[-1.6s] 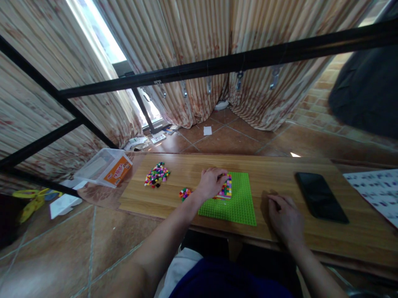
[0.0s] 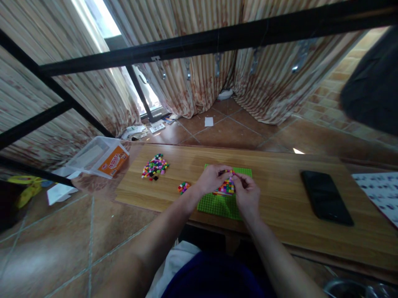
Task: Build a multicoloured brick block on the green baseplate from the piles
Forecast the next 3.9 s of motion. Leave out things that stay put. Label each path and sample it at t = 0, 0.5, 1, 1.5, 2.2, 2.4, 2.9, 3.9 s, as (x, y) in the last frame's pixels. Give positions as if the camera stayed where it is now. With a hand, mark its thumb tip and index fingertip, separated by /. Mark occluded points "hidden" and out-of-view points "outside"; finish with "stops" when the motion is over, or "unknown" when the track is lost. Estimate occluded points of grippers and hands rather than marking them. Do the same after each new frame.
small toy brick: hidden hidden hidden hidden hidden (183, 182) (198, 179) (225, 171)
left hand: (232, 174)/(236, 173) (229, 171)/(233, 168) (174, 186)/(178, 182) (183, 189)/(186, 189) (181, 188)/(185, 186) (181, 187)/(186, 186) (200, 182)/(197, 181) (222, 180)/(229, 175)
right hand: (234, 175)/(233, 176) (236, 175)/(235, 176) (277, 194)/(275, 193) (272, 199)/(272, 195) (271, 199)/(270, 196) (270, 199)/(270, 196) (269, 198)/(268, 196) (268, 197)/(266, 195)

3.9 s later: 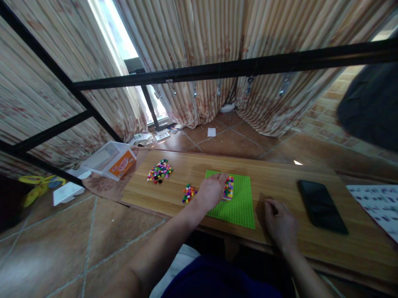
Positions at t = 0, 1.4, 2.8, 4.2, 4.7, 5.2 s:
small toy brick: hidden hidden hidden hidden (185, 190) (196, 185)
left hand: (222, 185)/(229, 180) (221, 189)/(223, 183) (222, 191)/(227, 182) (191, 189)/(195, 183) (183, 193)/(187, 192) (194, 189)/(198, 190)

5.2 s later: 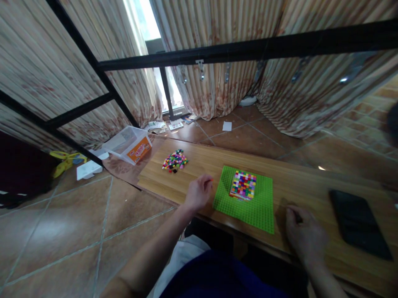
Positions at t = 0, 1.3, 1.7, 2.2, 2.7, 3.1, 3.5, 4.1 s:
small toy brick: (212, 179) (242, 173) hidden hidden hidden hidden hidden hidden
left hand: (210, 182)/(214, 184) (240, 180)/(241, 180) (239, 184)/(242, 184) (239, 185)/(244, 181) (239, 187)/(243, 183) (232, 182)/(239, 176) (196, 177)/(201, 175) (202, 177)/(204, 180)

